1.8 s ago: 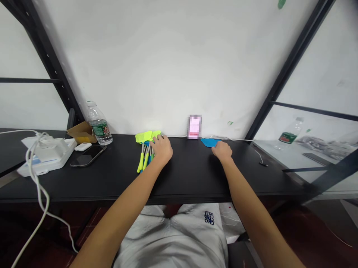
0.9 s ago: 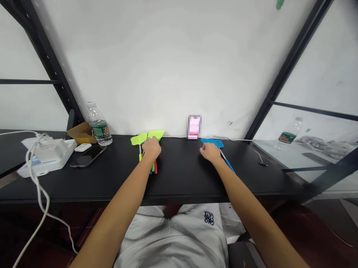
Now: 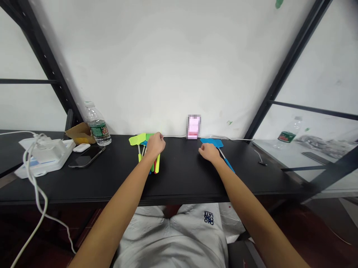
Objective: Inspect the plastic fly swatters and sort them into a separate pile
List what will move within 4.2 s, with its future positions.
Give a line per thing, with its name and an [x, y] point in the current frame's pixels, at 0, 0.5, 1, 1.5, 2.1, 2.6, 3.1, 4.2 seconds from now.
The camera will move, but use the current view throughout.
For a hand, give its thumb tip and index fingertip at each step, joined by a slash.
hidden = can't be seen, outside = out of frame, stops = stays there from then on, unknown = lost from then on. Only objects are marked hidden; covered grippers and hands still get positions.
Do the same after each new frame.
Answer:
lime fly swatter with metal shaft: [158, 150] [172, 149] [184, 160] stops
lime mesh swatter head: [155, 136] [181, 130] [199, 144] [200, 148] [197, 148] stops
left hand: [161, 139]/[163, 139] [177, 143]/[180, 142] [193, 156]/[195, 155] [193, 159]/[193, 155] [191, 157]/[189, 163] stops
right hand: [201, 149]/[202, 151] [198, 148]/[201, 152] [206, 139]/[205, 142] [207, 137]/[206, 143] [202, 142]/[202, 144] [200, 144]/[201, 145] [199, 144]/[201, 144] [204, 139]/[203, 144]

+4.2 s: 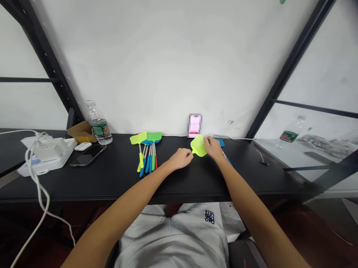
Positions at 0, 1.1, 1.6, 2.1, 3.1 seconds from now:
lime mesh swatter head: [199, 146] [200, 147] [202, 145] [206, 142] [210, 140]
left hand: [192, 155]/[188, 161] [195, 154]/[190, 161] [197, 154]/[193, 160] stops
right hand: [205, 138]/[204, 143] [206, 138]/[205, 145] [209, 135]/[207, 143] [216, 133]/[211, 140] [222, 131]/[217, 139]

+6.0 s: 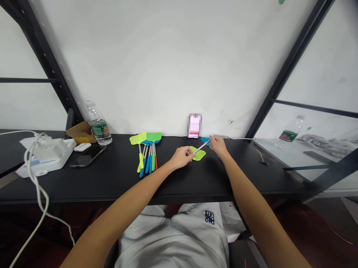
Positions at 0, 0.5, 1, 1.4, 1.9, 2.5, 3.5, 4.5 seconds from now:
lime fly swatter with metal shaft: [189, 156] [190, 151] [185, 147] [183, 146] [184, 147] [184, 148] [185, 155] [184, 147]
left hand: [196, 155]/[192, 157] [191, 153]/[190, 155] [185, 152]/[183, 151] [185, 156]/[183, 151] [183, 156]/[181, 155] [174, 154]/[175, 150] [181, 153]/[181, 153] [181, 151]/[181, 152]

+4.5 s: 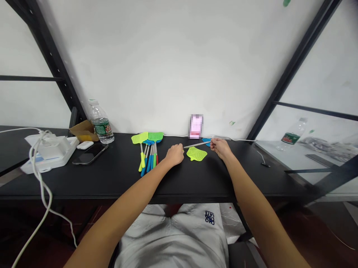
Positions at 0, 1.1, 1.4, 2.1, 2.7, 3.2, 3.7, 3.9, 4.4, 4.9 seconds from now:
lime fly swatter with metal shaft: [186, 147] [189, 152] [189, 155] [187, 157] [185, 156] [186, 155] [190, 153] [191, 153] [192, 153] [194, 154]
lime mesh swatter head: [197, 154] [197, 154] [197, 154] [197, 154] [197, 155] [198, 150] [211, 141] stops
left hand: [182, 151]/[182, 152] [190, 153]/[189, 154] [193, 155]/[192, 156] [192, 160]/[188, 159] [190, 158]/[186, 158] [190, 156]/[187, 155] [191, 155]/[189, 158] [191, 156]/[189, 158] [192, 156]/[190, 159] [195, 157]/[191, 161]
right hand: [210, 139]/[212, 141] [207, 141]/[209, 143] [204, 142]/[205, 144] [204, 149]/[206, 151] [201, 149]/[207, 154] [201, 146]/[203, 149] [220, 138]/[217, 139] stops

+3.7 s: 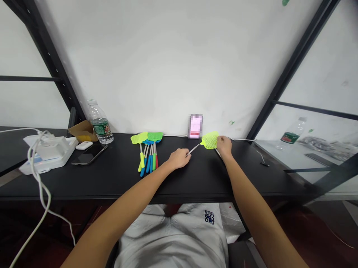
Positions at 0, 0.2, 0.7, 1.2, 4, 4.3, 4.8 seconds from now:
lime fly swatter with metal shaft: [190, 153] [190, 153] [191, 153] [193, 154] [196, 148] stops
lime mesh swatter head: [210, 141] [210, 141] [210, 141] [211, 142] [209, 135] stops
right hand: [219, 137]/[216, 138] [218, 138]/[216, 139] [217, 137]/[217, 138] [216, 138]/[217, 139] [208, 134]/[211, 136] [198, 140]/[198, 147] [197, 140]/[200, 148]

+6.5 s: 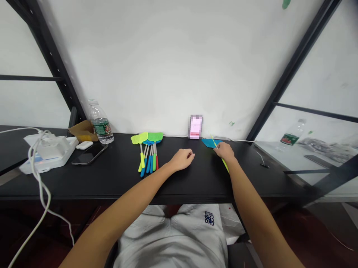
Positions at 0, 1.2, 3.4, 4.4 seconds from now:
lime fly swatter: [141, 148] [141, 148] [144, 143] [177, 154]
left hand: [195, 155]/[192, 160] [194, 156]/[192, 160] [153, 139]/[147, 136] [182, 149]/[182, 153]
right hand: [215, 150]/[217, 150] [215, 153]/[216, 151] [194, 148]/[195, 149] [195, 143]/[195, 149]

